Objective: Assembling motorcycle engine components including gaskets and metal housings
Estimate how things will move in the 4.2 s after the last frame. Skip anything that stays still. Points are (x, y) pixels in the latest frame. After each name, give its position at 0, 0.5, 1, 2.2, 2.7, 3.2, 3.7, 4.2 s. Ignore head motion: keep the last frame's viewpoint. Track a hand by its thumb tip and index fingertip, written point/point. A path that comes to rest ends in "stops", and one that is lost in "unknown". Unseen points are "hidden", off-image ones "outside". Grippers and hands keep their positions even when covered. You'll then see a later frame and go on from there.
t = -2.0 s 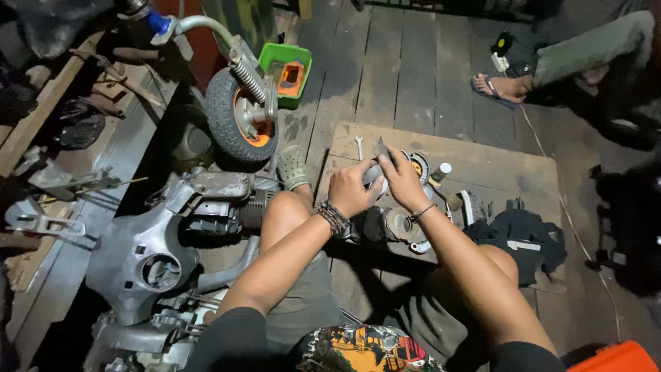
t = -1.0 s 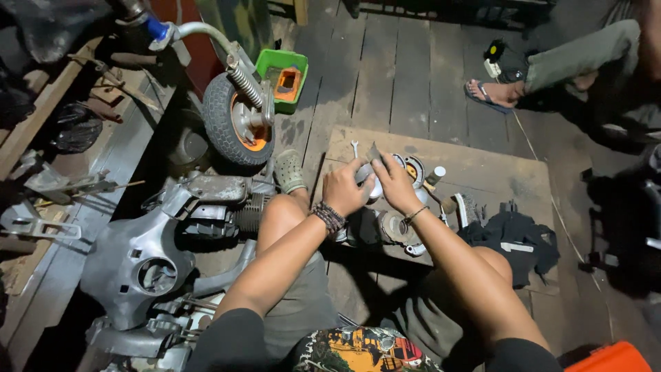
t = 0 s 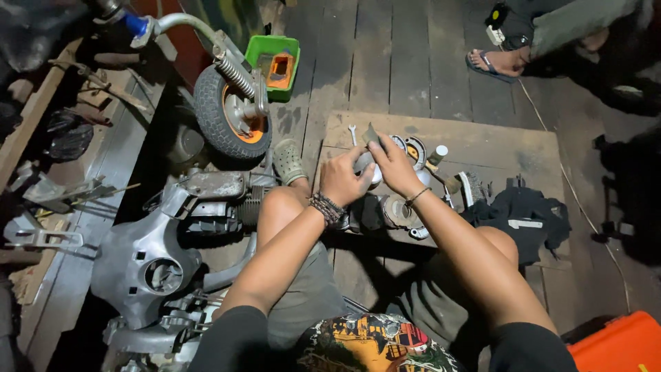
curved metal brake shoe: (362, 161) (355, 157) (360, 161) (361, 162) (357, 159) (355, 158) (340, 139) (357, 150)
piece of dark sandpaper: (371, 136) (368, 139) (370, 140) (370, 137) (368, 137) (368, 136) (389, 130) (383, 130)
left hand: (375, 166)/(368, 153) (366, 160)/(359, 149) (373, 165)/(365, 151) (372, 167)/(365, 155) (369, 161)/(361, 148) (366, 161)/(354, 158) (342, 145)/(343, 135) (365, 156)/(359, 140)
right hand: (370, 144)/(367, 134) (367, 147)/(364, 139) (368, 146)/(364, 138) (368, 143)/(366, 136) (367, 144)/(366, 131) (365, 144)/(365, 137) (383, 137)/(389, 138) (380, 134)/(390, 144)

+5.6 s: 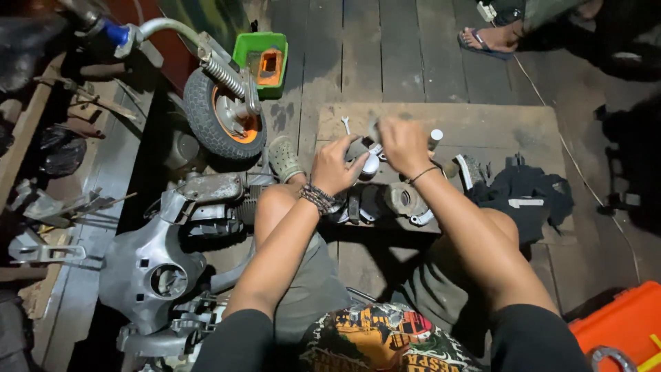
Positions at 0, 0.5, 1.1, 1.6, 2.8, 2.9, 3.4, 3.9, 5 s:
piece of dark sandpaper: (374, 130) (374, 132) (369, 136) (387, 121) (369, 142) (380, 132) (391, 124) (370, 143) (386, 130)
right hand: (376, 125)/(385, 138) (378, 125)/(391, 136) (373, 132)/(382, 143) (391, 117)/(399, 131) (375, 134)/(383, 143) (378, 129)/(386, 141) (392, 118)/(401, 132) (377, 136)/(384, 141) (384, 127)/(388, 135)

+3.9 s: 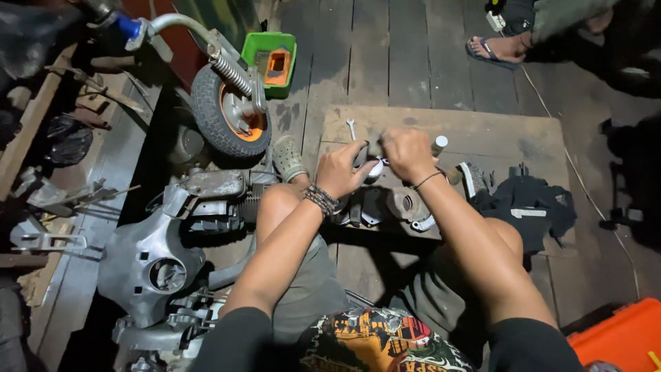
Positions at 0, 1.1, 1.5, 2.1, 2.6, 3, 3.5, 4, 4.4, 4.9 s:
piece of dark sandpaper: (376, 146) (392, 134) (385, 143) (400, 132) (373, 149) (375, 146) (396, 134) (392, 138) (375, 148) (390, 134)
right hand: (383, 139)/(389, 144) (390, 130)/(394, 139) (388, 138)/(391, 146) (400, 127)/(407, 138) (380, 142)/(385, 150) (380, 140)/(386, 150) (396, 127)/(408, 141) (390, 135)/(397, 142) (379, 141)/(387, 149) (390, 131)/(401, 142)

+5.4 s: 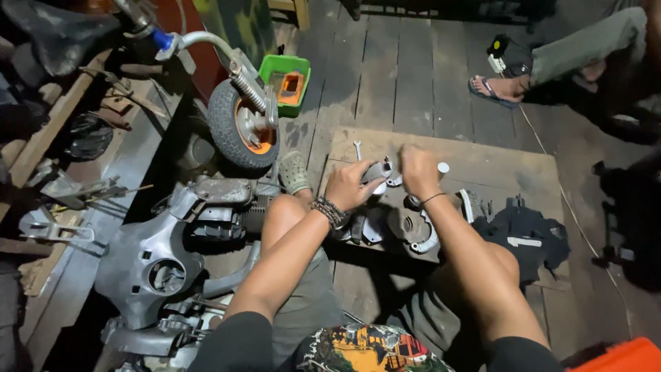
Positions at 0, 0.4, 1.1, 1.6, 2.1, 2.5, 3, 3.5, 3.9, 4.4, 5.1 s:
piece of dark sandpaper: (400, 156) (388, 162) (403, 150) (382, 163) (394, 155) (404, 153) (398, 158) (384, 160) (385, 163) (401, 149) (398, 154)
right hand: (399, 151)/(402, 163) (392, 155)/(396, 168) (402, 145)/(404, 160) (388, 157)/(394, 168) (398, 152)/(407, 163) (406, 148)/(414, 159) (399, 156)/(403, 165) (391, 157)/(398, 170) (390, 160)/(397, 167) (410, 142)/(413, 155) (399, 153)/(405, 161)

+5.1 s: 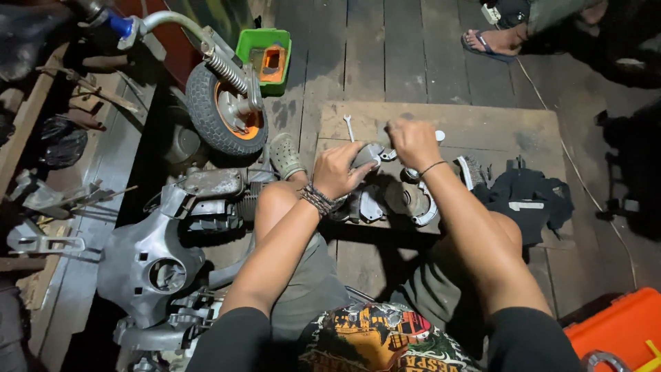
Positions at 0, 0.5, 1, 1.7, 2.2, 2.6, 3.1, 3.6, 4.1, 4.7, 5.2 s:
piece of dark sandpaper: (389, 130) (390, 127) (385, 136) (393, 128) (388, 126) (392, 131) (375, 141) (384, 137) (393, 126) (380, 134) (388, 132)
right hand: (391, 130)/(398, 137) (399, 119)/(403, 131) (388, 131)/(390, 140) (401, 119)/(406, 134) (393, 122)/(399, 134) (389, 131)/(389, 133) (379, 130)/(387, 144) (395, 131)/(405, 144) (406, 114)/(406, 135) (381, 127)/(394, 145) (387, 127)/(395, 142)

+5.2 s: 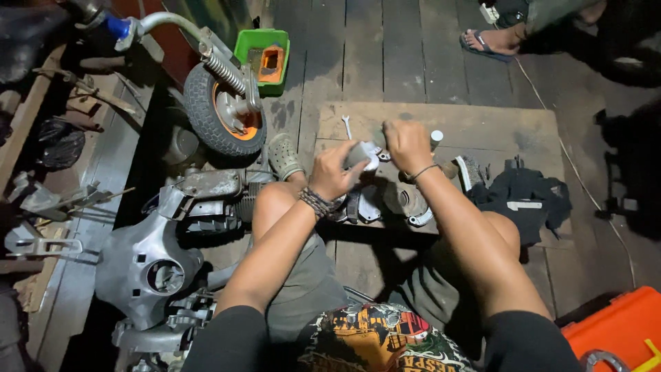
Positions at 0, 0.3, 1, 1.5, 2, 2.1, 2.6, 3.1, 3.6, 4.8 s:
curved metal brake shoe: (359, 154) (358, 154) (363, 155) (340, 130) (362, 127) (368, 125) (393, 129) stops
piece of dark sandpaper: (385, 132) (370, 144) (396, 127) (454, 112) (487, 116) (483, 113) (487, 124) (450, 155) hidden hidden
left hand: (369, 163)/(360, 143) (375, 162)/(363, 143) (373, 162)/(365, 143) (350, 138)/(340, 119) (369, 131)/(363, 124) (376, 130)/(369, 122) (396, 135)/(391, 138) (392, 145)/(383, 143) (396, 142)/(388, 134) (382, 174)/(375, 159)
right hand: (384, 127)/(392, 142) (378, 129)/(384, 146) (390, 123)/(395, 134) (458, 94)/(460, 117) (502, 97)/(509, 93) (501, 102)/(506, 108) (497, 120)/(504, 125) (449, 163)/(451, 161) (431, 193)/(437, 189) (435, 183)/(435, 188)

